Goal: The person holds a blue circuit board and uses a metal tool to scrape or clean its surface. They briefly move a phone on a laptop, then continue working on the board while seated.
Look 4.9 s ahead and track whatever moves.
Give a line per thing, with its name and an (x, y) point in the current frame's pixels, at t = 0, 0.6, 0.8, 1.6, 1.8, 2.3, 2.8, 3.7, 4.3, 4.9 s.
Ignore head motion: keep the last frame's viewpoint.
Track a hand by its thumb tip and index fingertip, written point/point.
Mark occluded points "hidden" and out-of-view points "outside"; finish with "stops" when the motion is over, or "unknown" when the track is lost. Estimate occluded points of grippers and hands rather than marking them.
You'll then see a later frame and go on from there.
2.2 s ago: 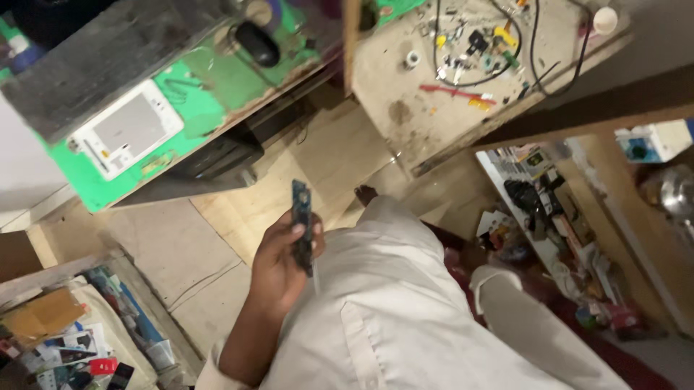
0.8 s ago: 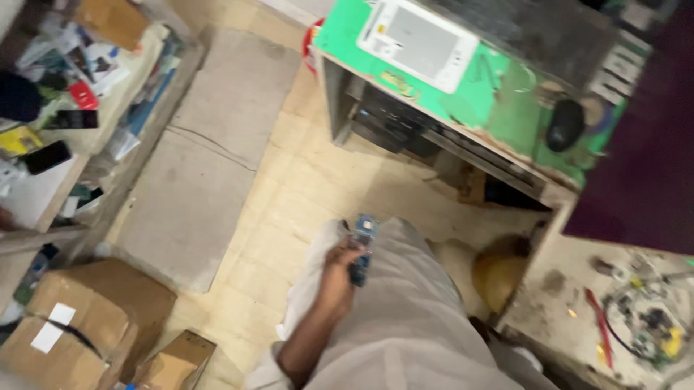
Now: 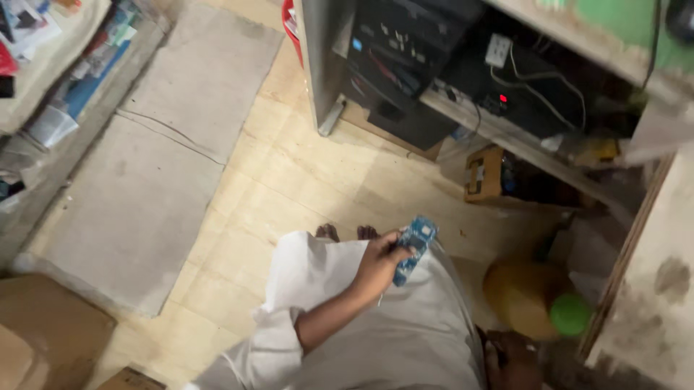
blue circuit board: (412, 249) (380, 370) (342, 355) (330, 313) (333, 315) (334, 316) (335, 322) (344, 301) (337, 296) (307, 356)
metal tweezers: hidden outside outside hidden hidden hidden hidden (326, 349) (325, 341) outside
left hand: (414, 246)/(416, 246) (379, 369)/(384, 369) (343, 351)/(350, 351) (335, 306)/(350, 285) (340, 307)/(353, 289) (340, 309)/(350, 295) (342, 315)/(352, 301) (335, 310)/(346, 294) (331, 306)/(341, 288) (307, 360)/(313, 352)
right hand: (480, 326)/(480, 313) (411, 380)/(409, 377) (415, 279)/(428, 261) outside outside outside outside outside outside (297, 234)/(320, 239)

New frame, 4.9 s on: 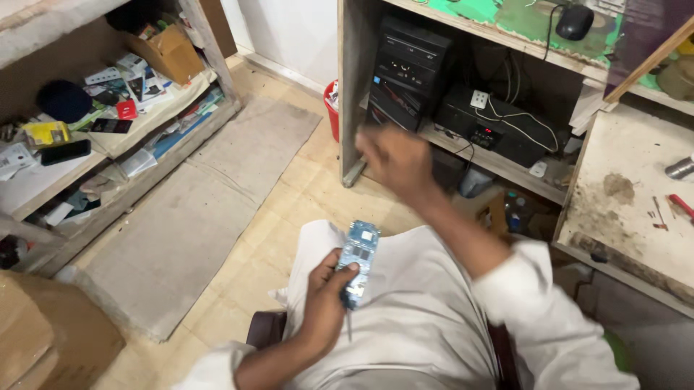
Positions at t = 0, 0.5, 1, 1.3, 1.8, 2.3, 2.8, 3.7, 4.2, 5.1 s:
blue circuit board: (357, 263) (374, 276) (389, 287) (362, 289) (389, 290) (391, 287) (381, 291) (413, 328) (406, 331) (417, 347)
metal tweezers: (349, 312) (374, 336) (396, 320) (443, 280) (466, 283) (473, 281) (485, 305) outside outside outside
left hand: (357, 266)/(362, 261) (368, 278)/(375, 267) (381, 296)/(390, 273) (358, 298)/(371, 269) (426, 331)/(399, 271) (423, 324)/(400, 284) (419, 330)/(391, 296) (428, 362)/(431, 331) (417, 362)/(425, 334) (424, 385)/(433, 355)
right hand: (364, 141)/(378, 150) (382, 303)/(377, 302) (395, 301)/(393, 287) (438, 291)/(435, 270) (455, 294)/(463, 262) (453, 293)/(471, 265) (447, 316)/(450, 299) (467, 377)/(466, 371) (451, 371)/(451, 364) (460, 377)/(466, 372)

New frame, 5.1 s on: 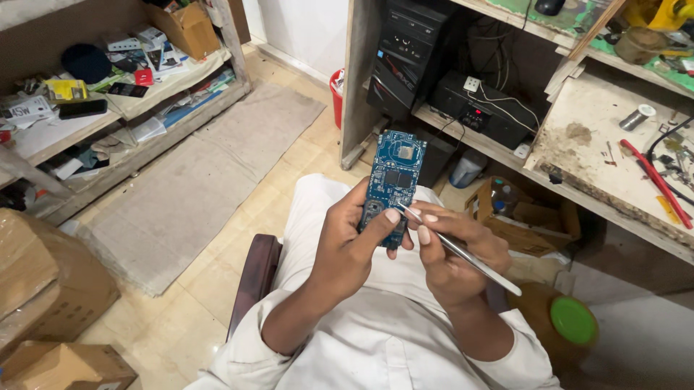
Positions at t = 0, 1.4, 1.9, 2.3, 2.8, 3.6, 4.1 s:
left hand: (395, 210)/(404, 199) (400, 210)/(417, 198) stops

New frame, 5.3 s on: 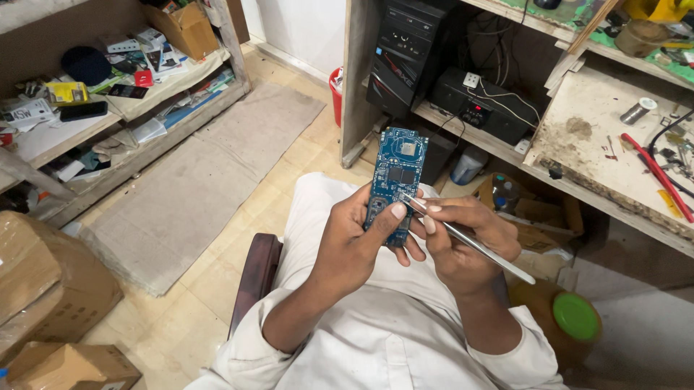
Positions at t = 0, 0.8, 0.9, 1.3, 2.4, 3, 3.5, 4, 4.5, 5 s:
blue circuit board: (397, 185) (396, 187) (396, 187) (396, 187) (398, 190) (396, 191) (398, 195) stops
metal tweezers: (467, 238) (466, 241) (466, 241) (466, 241) (463, 253) (465, 248) (468, 252) (468, 254) (472, 253) (476, 252)
left hand: (399, 204)/(416, 198) (398, 206)/(414, 200) (398, 206)/(415, 200) (398, 206)/(415, 201) (403, 211)/(419, 201) (399, 212)/(414, 203) (401, 213)/(414, 214) (404, 214)/(415, 216) stops
right hand: (431, 211)/(436, 210) (430, 215)/(434, 213) (430, 215)/(433, 212) (430, 215)/(433, 212) (435, 221)/(439, 220) (430, 219)/(437, 219) (430, 224)/(433, 222) (431, 221)/(437, 223) (432, 223)/(439, 226) (434, 224)/(441, 228)

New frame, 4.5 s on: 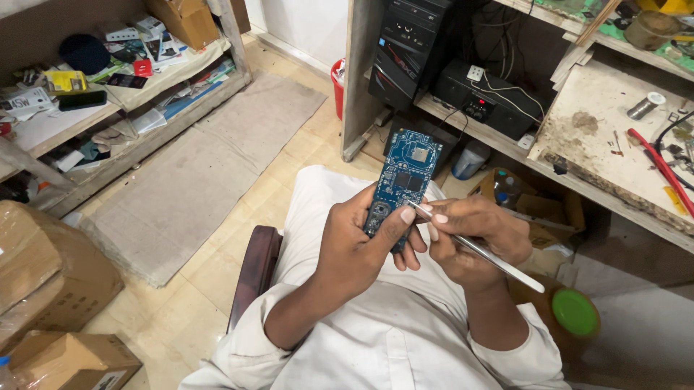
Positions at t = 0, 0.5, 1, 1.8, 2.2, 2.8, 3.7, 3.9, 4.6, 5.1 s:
blue circuit board: (403, 190) (404, 190) (405, 192) (401, 191) (405, 192) (405, 193) (415, 156) (412, 155) (411, 150) (395, 161)
metal tweezers: (475, 246) (479, 245) (479, 248) (470, 252) (480, 249) (477, 249) (495, 224) (496, 224) (501, 221) (471, 231)
left hand: (406, 208)/(419, 210) (409, 207)/(419, 212) (409, 210)/(418, 214) (407, 209)/(418, 212) (410, 210)/(420, 213) (411, 210)/(420, 213) (419, 186)/(423, 195) (417, 184)/(425, 187) (415, 178)/(424, 179) (400, 182)/(411, 185)
right hand: (434, 215)/(441, 219) (436, 217)/(444, 221) (435, 218)/(443, 221) (433, 223)/(440, 223) (438, 217)/(446, 222) (439, 220)/(446, 222) (442, 202)/(444, 203) (450, 183)/(455, 185) (451, 185)/(458, 186) (438, 202)/(449, 203)

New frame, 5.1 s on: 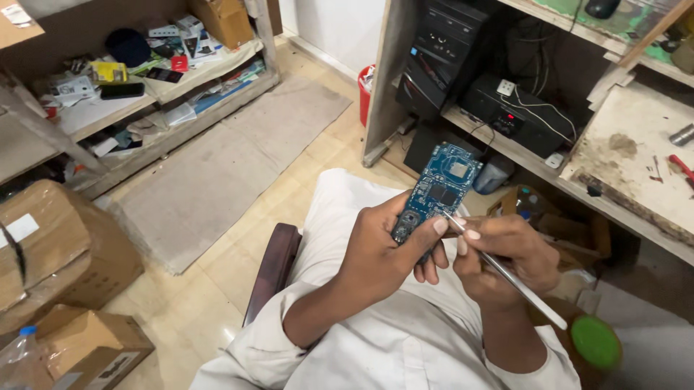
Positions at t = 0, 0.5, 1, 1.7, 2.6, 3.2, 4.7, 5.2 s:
blue circuit board: (436, 198) (445, 188) (457, 176) (448, 186) (433, 195) stops
metal tweezers: (502, 269) (521, 262) (523, 240) (524, 260) (506, 265) (507, 265) (510, 265) (513, 263)
left hand: (439, 219)/(449, 222) (451, 216)/(457, 216) (460, 207)/(464, 215) (453, 214)/(455, 212) (438, 217)/(446, 219) stops
right hand: (470, 237)/(481, 239) (485, 237)/(486, 235) (489, 194)/(463, 203) (485, 227)/(494, 226) (466, 226)/(473, 231) (465, 227)/(471, 232) (466, 223)/(477, 228) (466, 221)/(478, 226)

